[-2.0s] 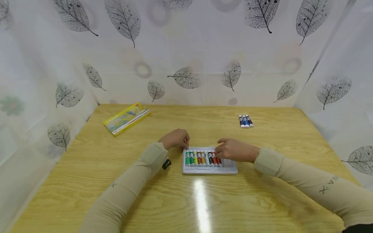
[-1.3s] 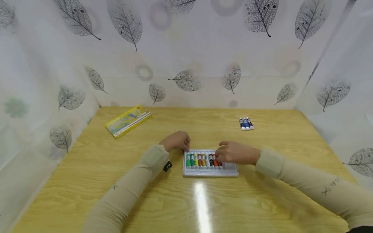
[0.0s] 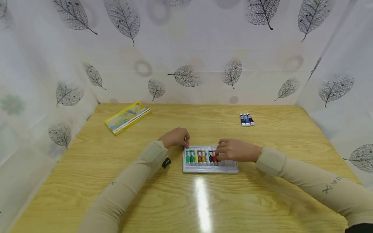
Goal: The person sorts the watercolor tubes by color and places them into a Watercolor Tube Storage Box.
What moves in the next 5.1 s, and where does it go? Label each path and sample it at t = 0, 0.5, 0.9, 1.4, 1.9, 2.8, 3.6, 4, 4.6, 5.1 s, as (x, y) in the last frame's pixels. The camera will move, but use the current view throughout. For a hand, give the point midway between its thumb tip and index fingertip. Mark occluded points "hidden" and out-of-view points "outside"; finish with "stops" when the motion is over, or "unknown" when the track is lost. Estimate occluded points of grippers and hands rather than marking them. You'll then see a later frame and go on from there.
navy blue paint tube: (242, 119) (242, 119) (242, 119) (242, 119) (243, 120) (237, 121) (234, 123) (229, 143) (226, 157) (224, 160)
left hand: (187, 147) (188, 147) (194, 149) (200, 148) stops
right hand: (220, 157) (221, 157) (220, 157) (224, 148) (242, 117) (237, 120) (234, 124) (230, 140) (225, 156) (225, 158)

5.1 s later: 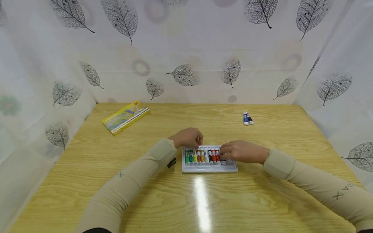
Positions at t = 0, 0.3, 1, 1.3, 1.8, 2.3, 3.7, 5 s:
right hand: (224, 158) (224, 158) (222, 153) (222, 152) (222, 154) (222, 154) (222, 154) (244, 118)

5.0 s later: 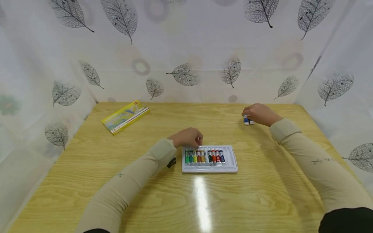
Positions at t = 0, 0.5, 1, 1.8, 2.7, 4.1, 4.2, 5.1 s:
bright blue paint tube: (246, 120) (246, 120) (242, 121) (242, 122) (232, 136) (227, 159) stops
right hand: (245, 118) (245, 120) (242, 120) (240, 121) (233, 134) (228, 157) (228, 157) (226, 152)

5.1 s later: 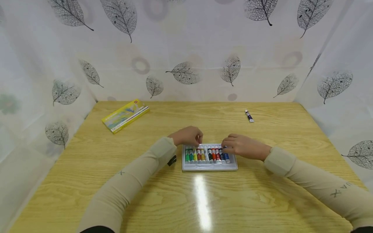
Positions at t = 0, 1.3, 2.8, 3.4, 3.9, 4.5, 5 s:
dark purple paint tube: (249, 116) (249, 116) (249, 116) (250, 117) (246, 118) (245, 121) (235, 129)
right hand: (226, 150) (226, 152) (245, 121) (248, 117) (247, 119) (245, 121) (236, 127)

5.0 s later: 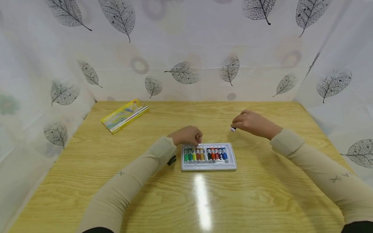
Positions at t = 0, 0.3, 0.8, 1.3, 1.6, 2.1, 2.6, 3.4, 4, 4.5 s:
dark purple paint tube: (234, 129) (229, 137) (227, 151) (229, 156) stops
right hand: (235, 127) (230, 134) (229, 148) (231, 154) stops

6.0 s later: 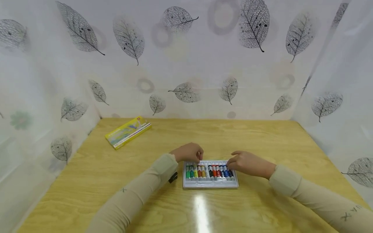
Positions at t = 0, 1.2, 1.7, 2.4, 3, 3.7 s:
left hand: (198, 163) (171, 148) (142, 131) (131, 128) (129, 131) (132, 130)
right hand: (230, 170) (217, 173) stops

